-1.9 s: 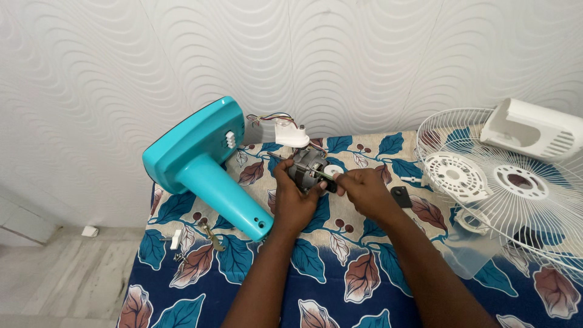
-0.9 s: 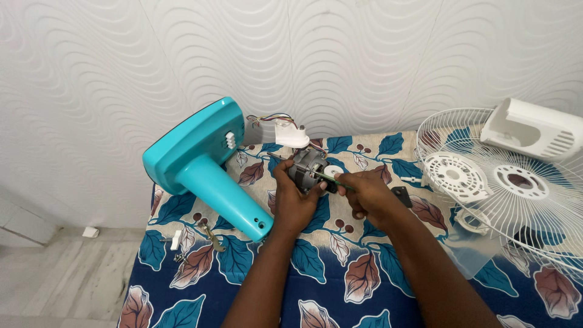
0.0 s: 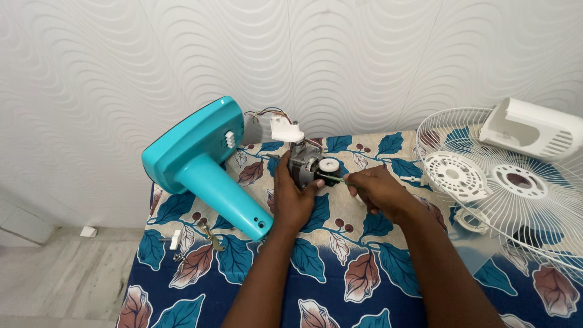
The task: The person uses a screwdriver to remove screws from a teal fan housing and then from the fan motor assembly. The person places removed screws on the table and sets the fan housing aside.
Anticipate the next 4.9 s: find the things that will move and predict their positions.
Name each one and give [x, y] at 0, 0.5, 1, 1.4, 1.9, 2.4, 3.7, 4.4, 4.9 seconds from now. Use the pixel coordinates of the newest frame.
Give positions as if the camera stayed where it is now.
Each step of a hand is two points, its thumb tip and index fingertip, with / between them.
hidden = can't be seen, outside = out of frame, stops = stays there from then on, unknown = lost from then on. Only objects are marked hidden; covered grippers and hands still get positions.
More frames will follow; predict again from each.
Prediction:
left hand: [322, 184]/[289, 151] [317, 179]/[307, 160] [317, 179]/[311, 163] stops
right hand: [347, 177]/[355, 194] [344, 174]/[351, 192] [342, 175]/[347, 193] [343, 175]/[347, 192] [337, 180]/[351, 189] [337, 182]/[345, 180] [340, 174]/[345, 195] [335, 185]/[336, 184] [335, 190]/[340, 186]

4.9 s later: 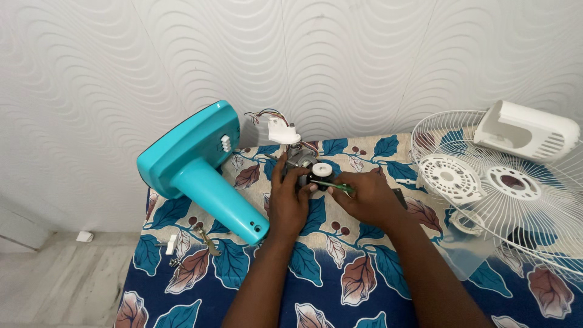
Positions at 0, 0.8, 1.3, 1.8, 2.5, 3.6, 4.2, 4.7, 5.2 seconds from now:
green-handled screwdriver: [339, 186] [330, 189] [337, 192] [336, 191] [332, 189] [335, 187] [339, 168] [346, 164] [361, 162]
fan motor assembly with white bracket: [301, 161] [302, 160] [301, 159] [302, 160] [302, 160] [300, 160] [305, 165] [311, 167] [326, 170]
left hand: [315, 185]/[307, 169] [307, 188]/[310, 166] [307, 187]/[310, 165] [307, 187]/[310, 165] [308, 187]/[311, 165] [308, 186]/[309, 164] [305, 190]/[283, 158] [311, 193]/[294, 161] [321, 191]/[307, 163]
right hand: [332, 193]/[336, 189] [332, 191]/[332, 197] [336, 185]/[330, 199] [336, 186]/[333, 201] [335, 186]/[333, 201] [328, 191]/[335, 189] [317, 190]/[330, 168] [325, 188]/[340, 171] [344, 188]/[351, 163]

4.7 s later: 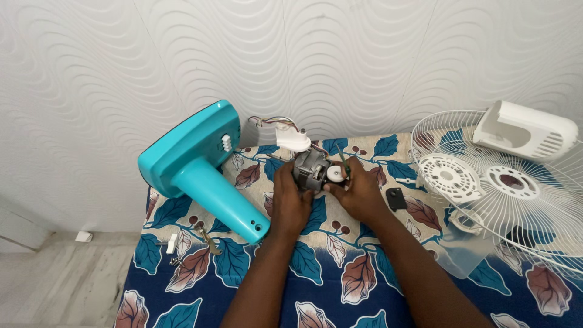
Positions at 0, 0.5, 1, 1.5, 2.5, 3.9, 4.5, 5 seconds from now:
green-handled screwdriver: [345, 165] [360, 163] [351, 160] [351, 159] [381, 153] [333, 170] [337, 171] [338, 176]
fan motor assembly with white bracket: [311, 168] [325, 170] [325, 169] [330, 169] [359, 157] stops
teal fan base housing: [196, 159] [196, 159] [196, 159] [196, 159] [196, 159] [196, 155] [200, 121] [233, 136]
left hand: [311, 193]/[293, 162] [321, 192]/[307, 163] [310, 188]/[306, 163] [313, 190]/[311, 165] [323, 192]/[324, 169] [211, 165]/[192, 172] [218, 156]/[175, 134] [226, 171]/[189, 142]
right hand: [324, 188]/[339, 171] [343, 188]/[350, 164] [323, 197]/[348, 150] [325, 189]/[345, 158] [351, 173]/[374, 161] [325, 179]/[332, 175] [326, 177]/[333, 175] [321, 179]/[331, 177]

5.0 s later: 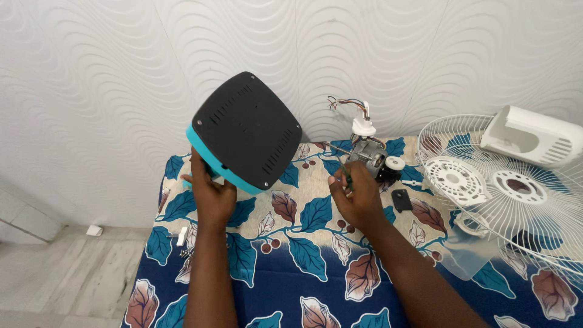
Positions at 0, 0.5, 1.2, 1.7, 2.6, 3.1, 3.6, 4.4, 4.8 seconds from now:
green-handled screwdriver: [347, 177] [343, 177] [334, 173] [328, 173] [341, 190] [337, 198] [341, 187] [346, 184] [333, 186]
teal fan base housing: [243, 134] [260, 153] [274, 167] [268, 173] stops
left hand: [236, 168]/[201, 139] [241, 173]/[213, 146] [245, 179]/[233, 154] [209, 170]/[226, 168] [301, 221]/[306, 204] [308, 225]/[312, 210] [307, 225]/[312, 214] [328, 243]/[327, 233] outside/[371, 313]
right hand: [330, 179]/[339, 177] [327, 184]/[335, 178] [321, 186]/[328, 176] [325, 180]/[327, 183] [337, 195]/[339, 189] [337, 206]/[337, 194] [334, 188]/[338, 182] [341, 183]/[349, 177] [329, 193]/[339, 194]

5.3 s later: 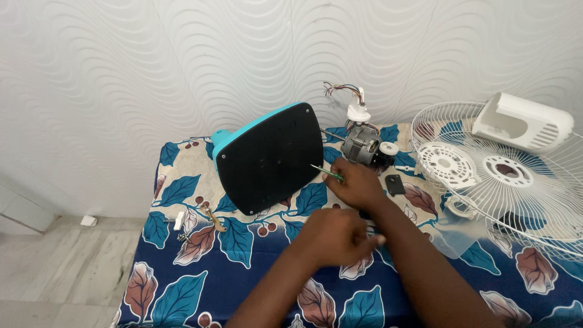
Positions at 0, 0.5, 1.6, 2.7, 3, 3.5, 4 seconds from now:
green-handled screwdriver: [332, 174] [345, 174] stops
left hand: [378, 246]/[351, 247] [313, 194]/[308, 175] [241, 163]/[227, 170] [236, 161]/[237, 173] stops
right hand: [326, 178]/[336, 174] [342, 179]/[345, 172] [339, 176]/[341, 172] [333, 171]/[338, 168] [335, 175]/[336, 170] [336, 171]/[339, 159] [337, 177]/[337, 159]

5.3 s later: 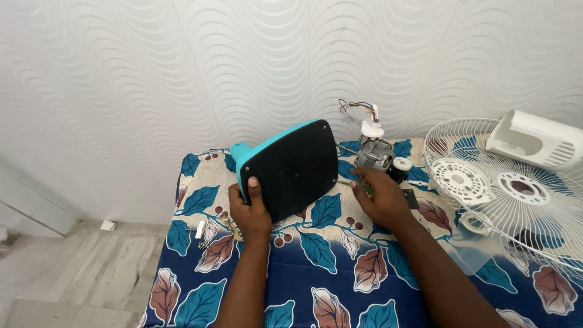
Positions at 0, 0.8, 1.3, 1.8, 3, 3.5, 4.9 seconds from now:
green-handled screwdriver: [359, 186] [358, 187] [352, 187] [346, 186] [336, 183] stops
right hand: [353, 185]/[353, 170] [353, 189]/[352, 173] [350, 190]/[349, 185] [348, 188]/[350, 181] [332, 188]/[342, 185] stops

